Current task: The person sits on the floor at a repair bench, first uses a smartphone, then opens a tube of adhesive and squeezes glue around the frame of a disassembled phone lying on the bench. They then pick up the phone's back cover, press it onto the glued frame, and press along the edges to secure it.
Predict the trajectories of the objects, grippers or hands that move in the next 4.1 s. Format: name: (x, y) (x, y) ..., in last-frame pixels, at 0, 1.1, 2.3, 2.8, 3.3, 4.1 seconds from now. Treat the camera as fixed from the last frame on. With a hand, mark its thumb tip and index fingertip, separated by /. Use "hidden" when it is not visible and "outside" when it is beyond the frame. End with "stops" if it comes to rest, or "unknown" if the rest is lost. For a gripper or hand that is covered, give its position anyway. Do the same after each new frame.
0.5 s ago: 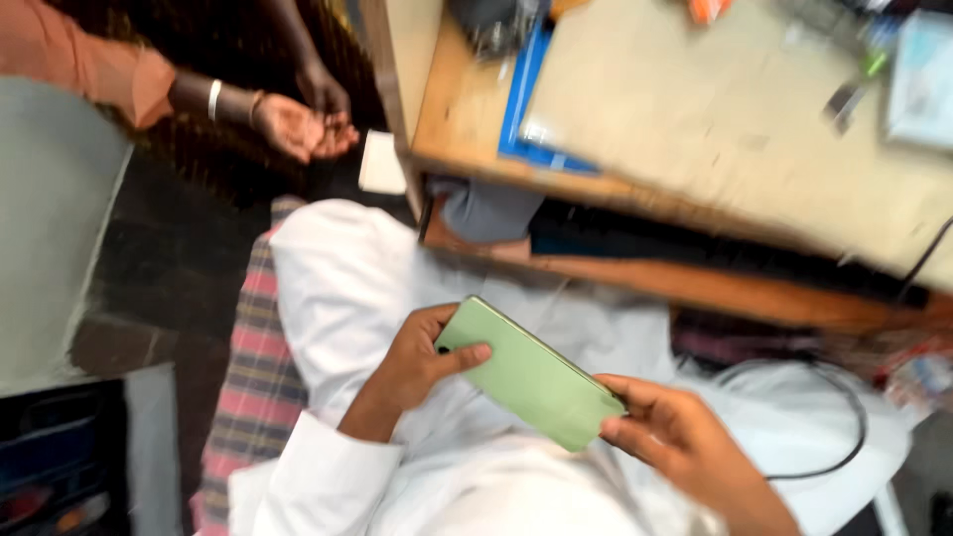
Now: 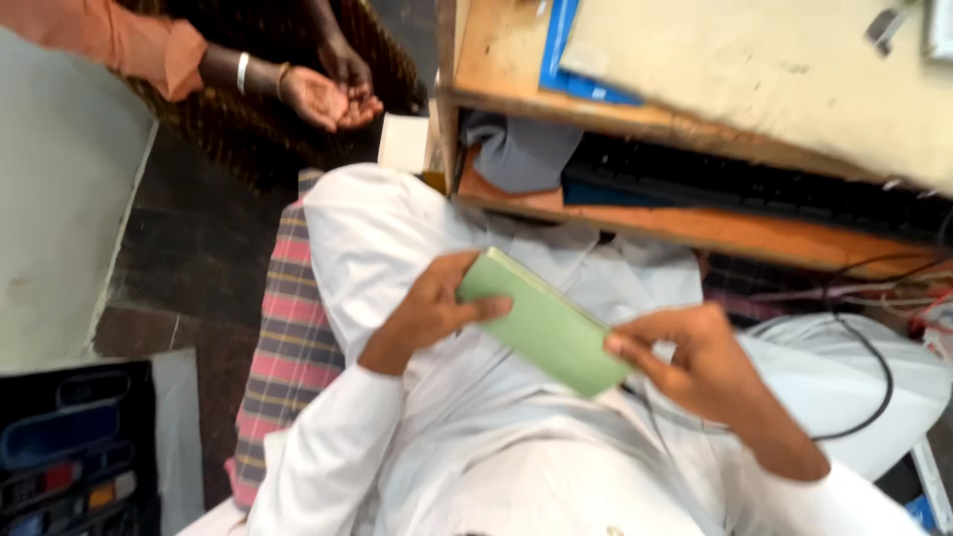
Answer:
light green smartphone: (545, 323) (691, 120) (774, 40) (781, 41) (765, 57) (738, 48)
left hand: (507, 308)/(515, 284) (654, 126)/(650, 76) (737, 46)/(733, 4) (775, 31)/outside (813, 28)/(795, 23) (826, 44)/(821, 26)
right hand: (607, 348)/(603, 337) (774, 142)/(779, 112) (820, 54)/(860, 8) (817, 60)/(847, 25) (854, 60)/(866, 26) (854, 66)/(871, 39)

